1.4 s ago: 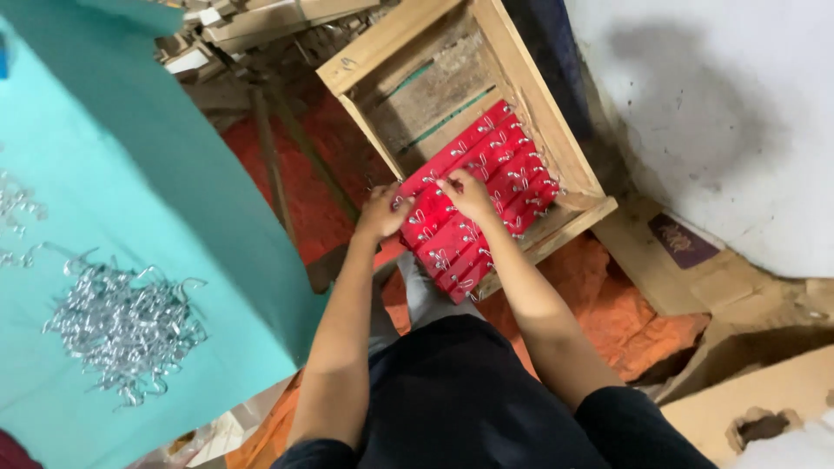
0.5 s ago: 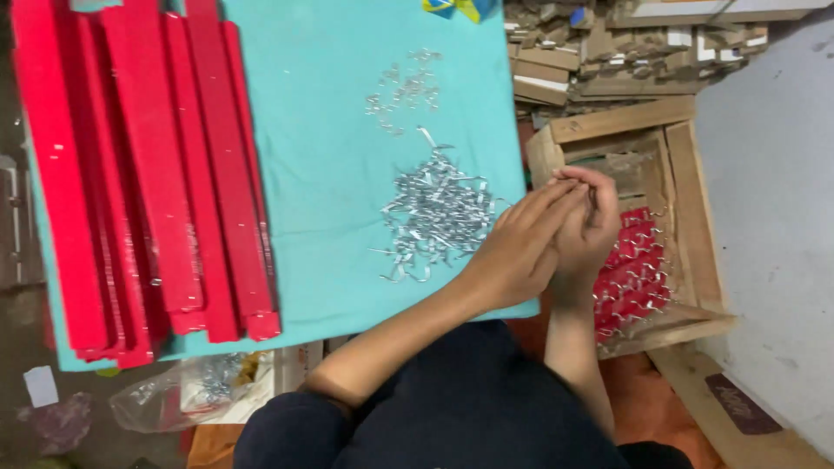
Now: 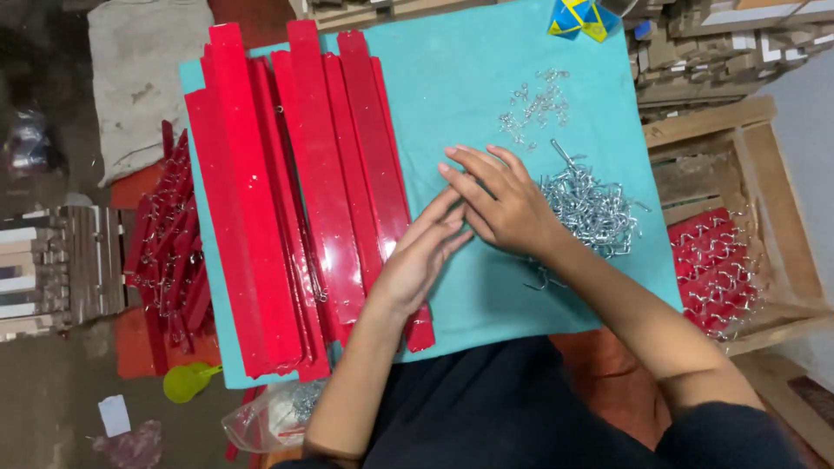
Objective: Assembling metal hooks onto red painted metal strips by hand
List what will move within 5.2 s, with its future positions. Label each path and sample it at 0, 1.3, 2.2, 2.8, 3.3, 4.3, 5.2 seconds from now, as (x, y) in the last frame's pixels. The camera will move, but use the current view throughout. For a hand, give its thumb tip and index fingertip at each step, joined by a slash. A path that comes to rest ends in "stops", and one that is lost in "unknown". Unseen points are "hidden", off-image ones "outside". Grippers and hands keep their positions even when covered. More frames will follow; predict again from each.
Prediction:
long red painted strip: (383, 185) (394, 179) (427, 176) (455, 166) (456, 170) stops
left hand: (454, 222)/(462, 179) (415, 226)/(381, 183) (459, 269)/(437, 210) (474, 270)/(442, 216) (472, 267)/(443, 219) (468, 263)/(449, 214) (458, 151)/(427, 95)
right hand: (461, 189)/(440, 162) (366, 100)/(382, 34) (385, 99)/(378, 28) (437, 69)/(446, 8) (443, 88)/(449, 27) (430, 123)/(446, 112) (501, 107)/(495, 100)

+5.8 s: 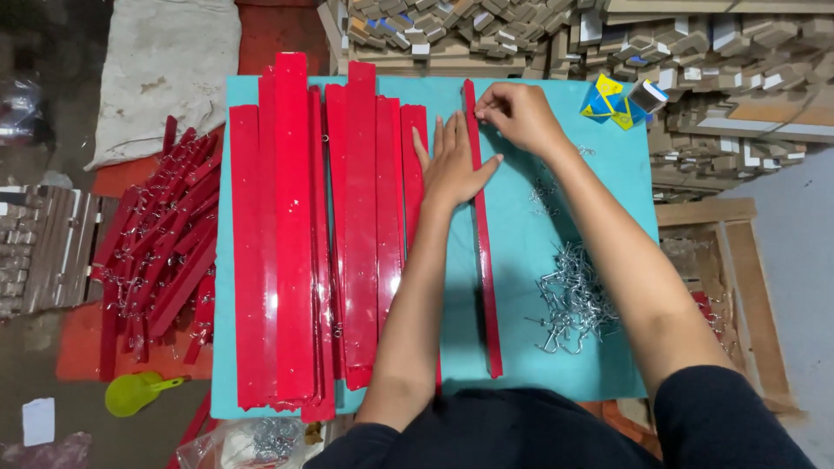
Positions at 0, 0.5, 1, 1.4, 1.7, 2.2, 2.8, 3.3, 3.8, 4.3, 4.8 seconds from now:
left hand: (502, 156)/(457, 110) (488, 160)/(461, 117) (493, 155)/(461, 117) (492, 159)/(461, 118) (492, 158)/(461, 118) (492, 158)/(461, 117) (488, 166)/(459, 121) (492, 167)/(461, 125) (487, 172)/(462, 125) (489, 179)/(462, 129) (489, 180)/(460, 129)
right hand: (486, 114)/(477, 114) (475, 121)/(482, 122) stops

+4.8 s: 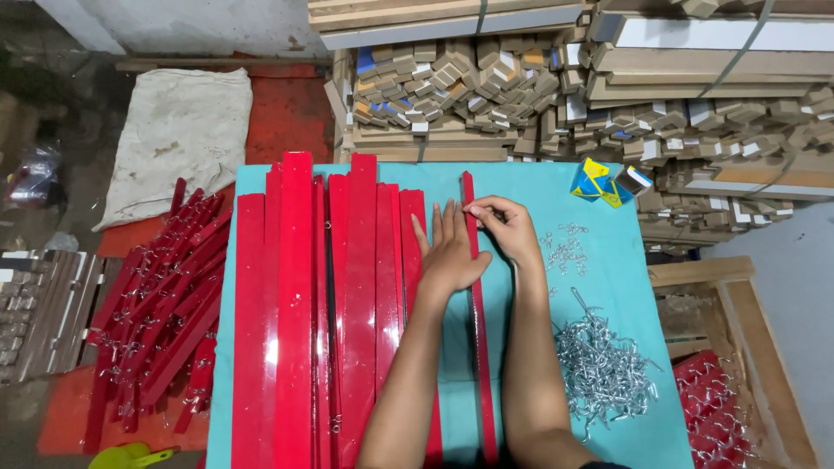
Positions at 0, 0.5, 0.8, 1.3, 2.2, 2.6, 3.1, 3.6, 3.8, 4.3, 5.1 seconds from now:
right hand: (469, 206)/(467, 199) (468, 208)/(467, 201) (464, 209)/(471, 208) (469, 204)/(470, 205) (465, 205)/(480, 226) (468, 207)/(483, 227) (473, 201)/(477, 212) (470, 212)/(470, 206) (465, 209)/(472, 212) (470, 207)/(461, 201) (472, 215)/(477, 212)

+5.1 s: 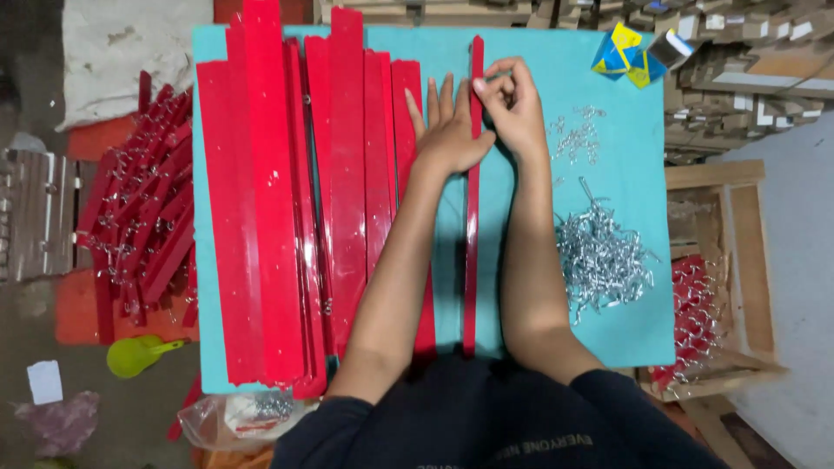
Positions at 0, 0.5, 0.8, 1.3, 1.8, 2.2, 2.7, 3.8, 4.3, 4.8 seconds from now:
long red painted strip: (473, 197) (475, 194) (475, 198) (476, 196) (475, 196) (475, 195) (476, 176) stops
small metal screw eye: hidden hidden hidden hidden hidden (556, 144) (501, 232) (474, 282) (467, 281) (466, 279)
left hand: (491, 138)/(463, 84) (494, 131)/(465, 78) (499, 128)/(468, 75) (490, 132)/(465, 79) (493, 129)/(465, 78) (492, 127)/(465, 78) (495, 116)/(462, 74) (491, 184)/(468, 94) stops
right hand: (476, 83)/(483, 79) (478, 73)/(487, 84) (478, 76)/(487, 96) (498, 85)/(511, 101) (553, 157)/(555, 159) (553, 145)/(566, 147) (507, 230)/(494, 218) (473, 287)/(484, 293) (474, 290)/(465, 273) (465, 280)/(476, 287)

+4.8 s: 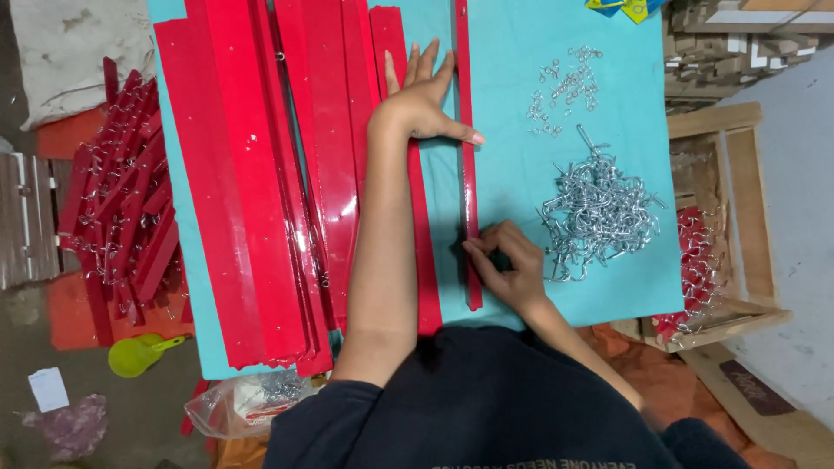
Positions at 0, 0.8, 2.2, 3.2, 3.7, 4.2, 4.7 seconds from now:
small metal screw eye: (468, 244) (469, 244) (471, 242) (469, 239) (470, 231) (467, 224) (439, 226)
left hand: (483, 147)/(451, 52) (482, 147)/(452, 53) (483, 143)/(451, 51) (486, 138)/(452, 51) (484, 131)/(452, 50) (486, 128)/(454, 48) (473, 126)/(450, 56)
right hand: (467, 245)/(479, 251) (468, 247)/(481, 250) (468, 244)/(488, 253) (476, 244)/(464, 232) (464, 234)/(487, 243) (471, 229)/(482, 239) (521, 198)/(539, 197)

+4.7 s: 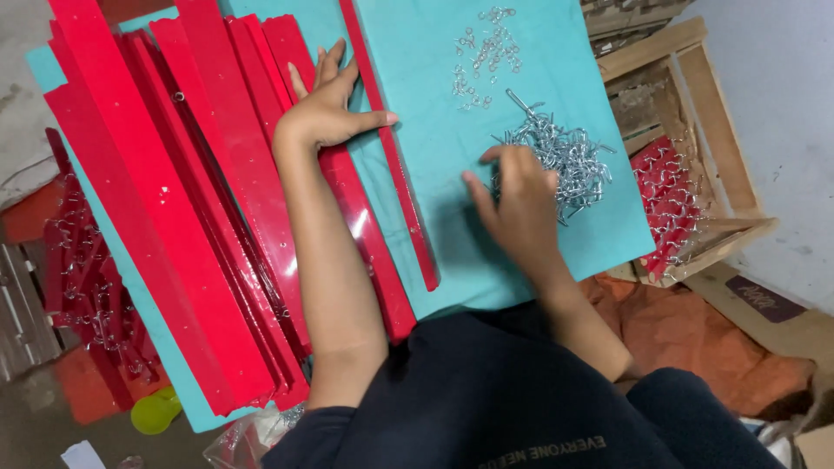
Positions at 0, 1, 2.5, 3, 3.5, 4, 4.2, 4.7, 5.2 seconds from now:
long red painted strip: (383, 122) (384, 116) (389, 117) (392, 120) (391, 116) (386, 112) (388, 110) (393, 105) (396, 103)
silver metal hook: hidden (456, 203) (421, 257) (401, 258) (402, 259) (412, 260) stops
silver metal hook: hidden hidden hidden hidden hidden hidden (509, 174) (477, 157) (417, 173)
left hand: (398, 119)/(360, 51) (379, 108)/(348, 48) (381, 110)/(364, 76) (387, 121)/(357, 49) (391, 129)/(359, 50) (414, 135)/(349, 42) (416, 128)/(353, 38) (416, 108)/(359, 41) (412, 118)/(363, 42)
right hand: (461, 181)/(481, 176) (460, 205)/(458, 183) (431, 253)/(442, 268) (429, 271)/(426, 280) (421, 279)/(418, 264) (511, 181)/(509, 171) (511, 188)/(509, 166) (484, 149)/(476, 150) (418, 177)/(425, 178)

